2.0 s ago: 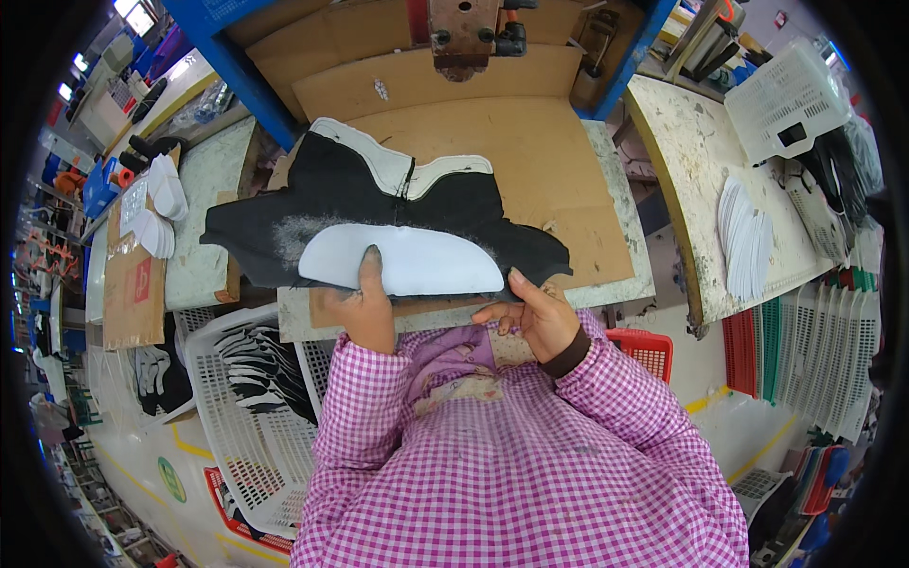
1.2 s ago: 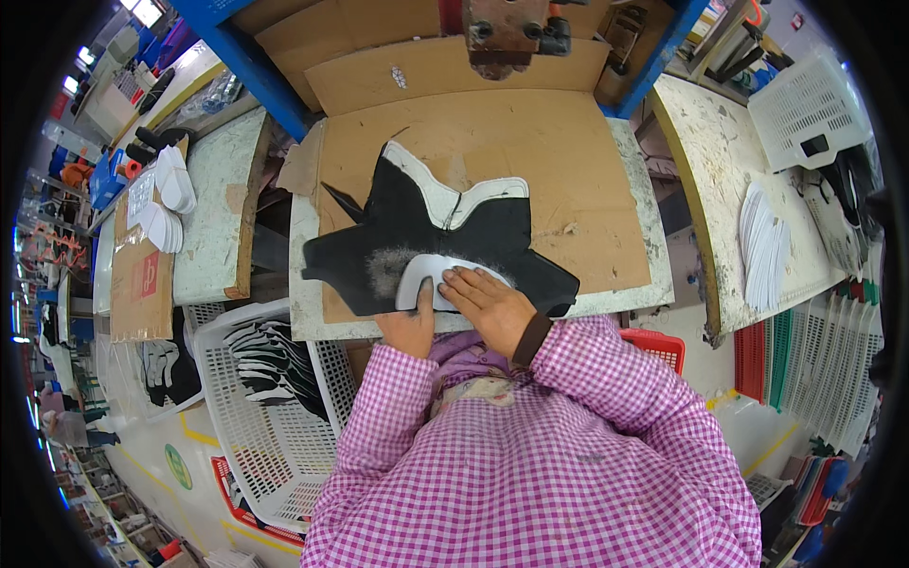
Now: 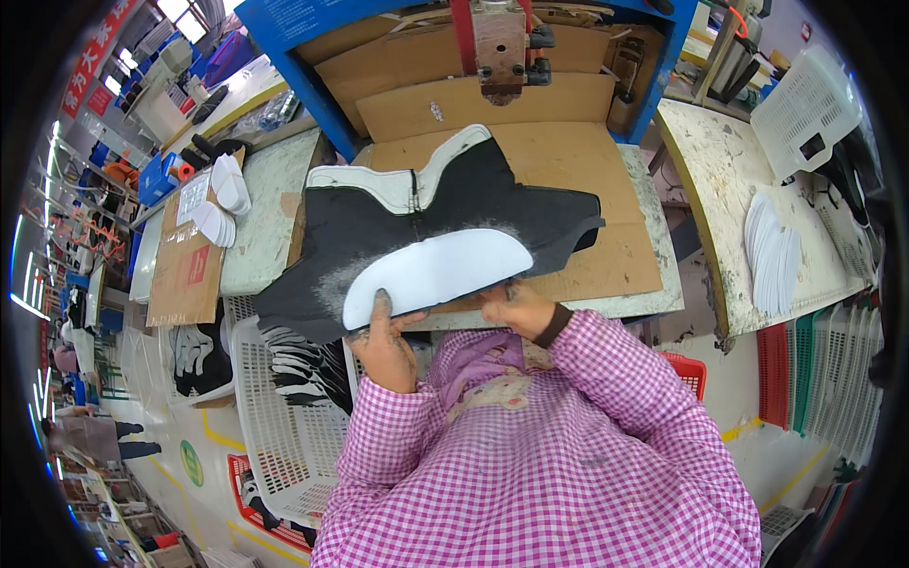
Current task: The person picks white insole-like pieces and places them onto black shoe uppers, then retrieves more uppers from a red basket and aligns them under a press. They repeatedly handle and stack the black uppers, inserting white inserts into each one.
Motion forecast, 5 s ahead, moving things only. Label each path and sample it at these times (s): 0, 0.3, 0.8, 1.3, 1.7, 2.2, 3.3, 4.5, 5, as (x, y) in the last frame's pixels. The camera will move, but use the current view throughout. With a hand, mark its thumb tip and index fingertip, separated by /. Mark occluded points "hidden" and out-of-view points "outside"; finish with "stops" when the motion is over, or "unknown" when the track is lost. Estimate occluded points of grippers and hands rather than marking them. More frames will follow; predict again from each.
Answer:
black shoe upper with white collar: (423, 239) (432, 237) (420, 253) (393, 287) (387, 288) (328, 351) hidden hidden hidden
white half-oval insert: (436, 273) (471, 263) (444, 283) hidden hidden hidden hidden hidden hidden
left hand: (379, 295)/(374, 281) (403, 331)/(382, 300) (404, 316)/(405, 303) (424, 305)/(416, 293) (431, 313)/(422, 294) (237, 428)/(254, 378) (310, 390)/(304, 393) (724, 358)/(750, 329) (734, 370)/(750, 322)
right hand: (470, 307)/(462, 270) (491, 257)/(483, 243) (456, 292)/(456, 275) (454, 308)/(429, 277) (449, 308)/(415, 281) (365, 301)/(325, 301) (714, 356)/(718, 338) (621, 436)/(644, 431) (632, 428)/(654, 425)

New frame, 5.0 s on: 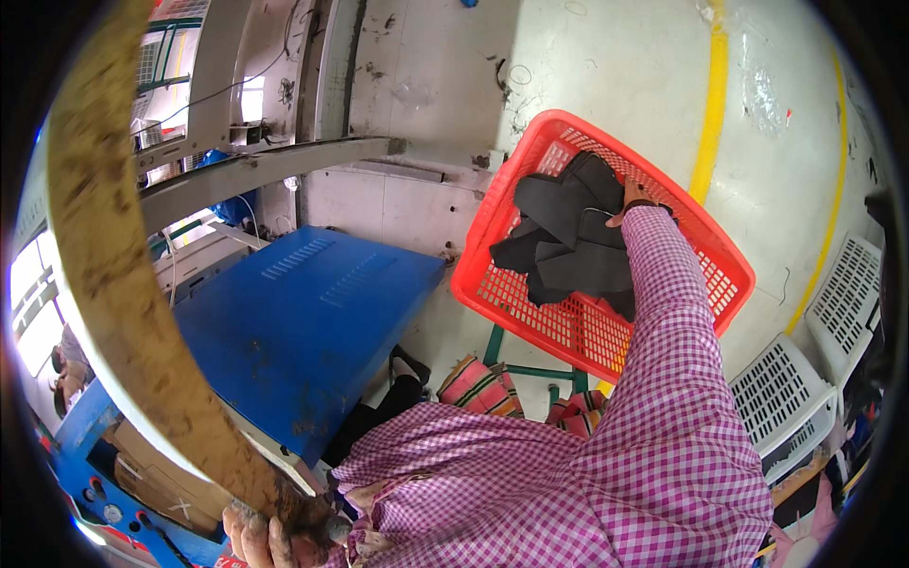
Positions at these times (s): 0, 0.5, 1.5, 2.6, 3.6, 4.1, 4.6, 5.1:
stack of black shoe uppers: (568, 234) (567, 239) (554, 250) (584, 283) hidden outside outside outside
left hand: (344, 542)/(258, 516) (343, 525)/(258, 496) (355, 511)/(278, 479) (342, 472)/(309, 454) unknown
right hand: (611, 227)/(631, 174) (605, 234)/(618, 180) (586, 246)/(582, 189) (642, 261)/(652, 226) unknown

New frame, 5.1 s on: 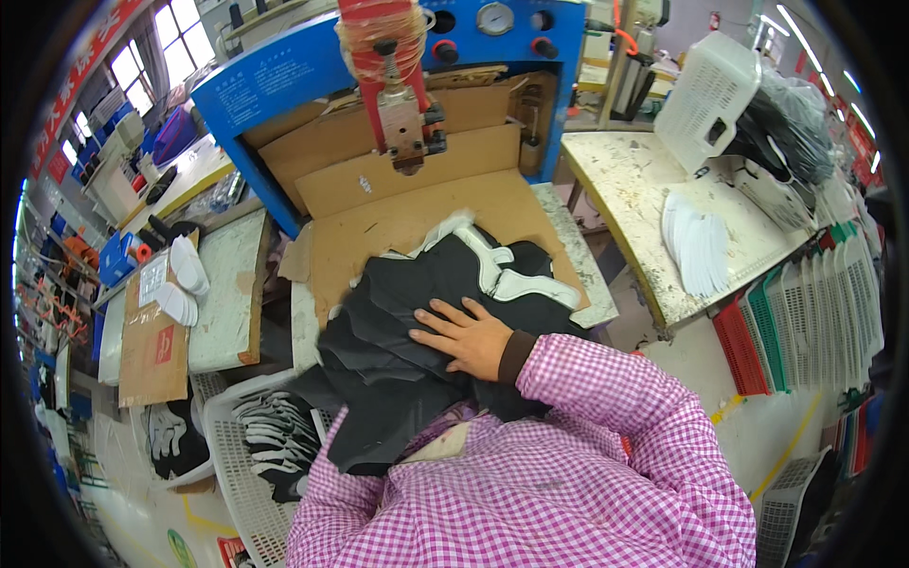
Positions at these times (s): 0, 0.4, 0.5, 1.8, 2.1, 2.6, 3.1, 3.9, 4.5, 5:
stack of black shoe uppers: (433, 338) (469, 337) stops
black shoe upper with white collar: hidden hidden hidden (399, 255) (403, 220) (396, 234) (420, 269) (421, 284) stops
left hand: (393, 403)/(396, 391) (259, 402)/(257, 395) (231, 368)/(224, 357) (320, 291)/(329, 273) (323, 270)/(333, 255) (306, 299)/(315, 281) (334, 330)/(346, 311) (346, 327)/(353, 309) stops
right hand: (451, 373)/(410, 333) (475, 359)/(456, 317) (516, 306)/(523, 258) (507, 183)/(516, 189) (534, 205)/(536, 229) (529, 219)/(536, 233) (531, 231)/(524, 234) (530, 233)/(525, 244) (512, 243)/(519, 245) (522, 219)/(516, 246)

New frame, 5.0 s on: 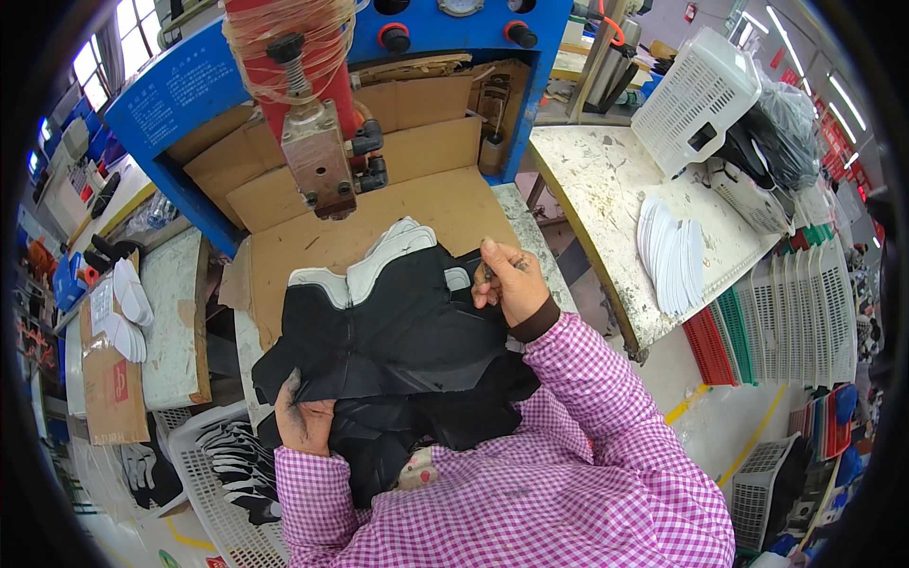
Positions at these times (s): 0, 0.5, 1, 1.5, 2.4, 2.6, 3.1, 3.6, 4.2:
black shoe upper with white collar: (369, 334) (369, 335) (377, 353) (355, 360) (376, 355) (329, 362) stops
left hand: (293, 378)/(300, 353) (295, 380)/(302, 357) (300, 392)/(308, 377) (260, 398)/(270, 374) (281, 392)/(304, 378) (284, 423)/(309, 435) (362, 369)/(353, 342) (423, 332)/(417, 314) (417, 339)/(406, 337)
right hand: (489, 242)/(482, 273) (474, 263)/(485, 277) (485, 260)/(481, 276) (500, 261)/(492, 271) (490, 259)/(495, 267) (500, 247)/(495, 267) (459, 282)/(454, 299) (471, 302)/(443, 319) (454, 349)/(438, 333)

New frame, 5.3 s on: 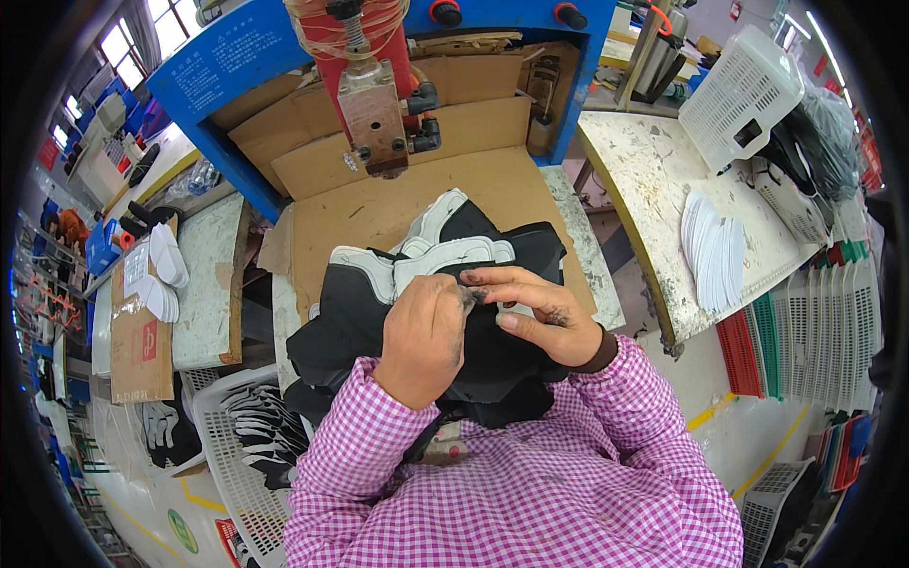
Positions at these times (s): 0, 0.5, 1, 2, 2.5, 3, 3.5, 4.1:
left hand: (459, 302)/(457, 294) (461, 304)/(458, 302) (482, 317)/(477, 311) (461, 293)/(447, 294) (447, 295)/(436, 291) (433, 289)/(432, 273) (429, 277)/(479, 274) (439, 286)/(472, 289)
right hand: (502, 322)/(480, 304) (490, 332)/(469, 298) (514, 305)/(489, 277) (505, 310)/(474, 278) (496, 311)/(472, 284) (527, 291)/(514, 253) (536, 294)/(535, 250) (541, 285)/(544, 282)

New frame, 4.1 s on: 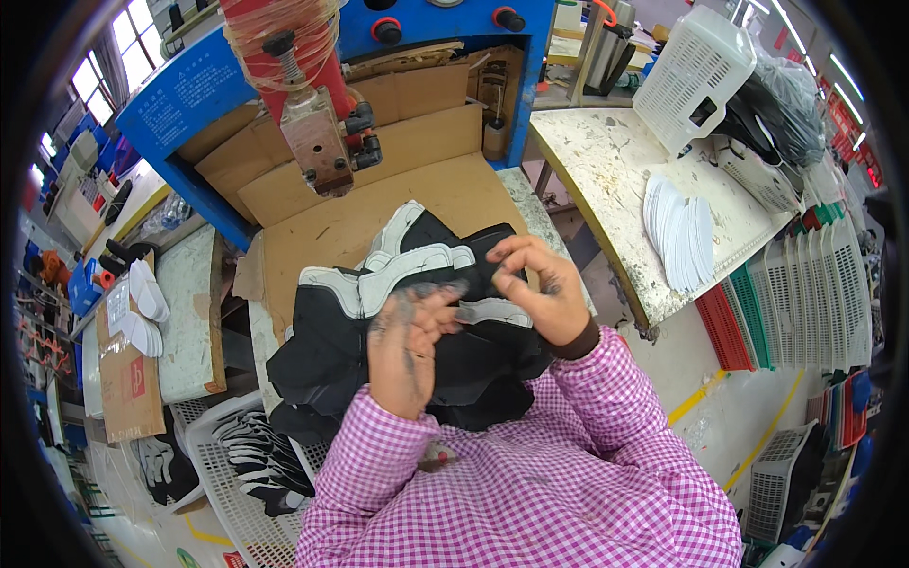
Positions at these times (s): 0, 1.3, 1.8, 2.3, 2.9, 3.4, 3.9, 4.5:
left hand: (399, 295)/(431, 295) (416, 308)/(435, 296) (438, 316)/(449, 300) (409, 301)/(438, 290) (419, 316)/(425, 303) (425, 314)/(428, 305) (419, 313)/(426, 307) (477, 351)/(462, 297)
right hand: (499, 283)/(502, 280) (487, 298)/(494, 261) (484, 313)/(487, 303) (483, 296)/(483, 288) (606, 328)/(603, 326) (667, 316)/(653, 321) (739, 319)/(706, 306) (622, 293)/(598, 266)

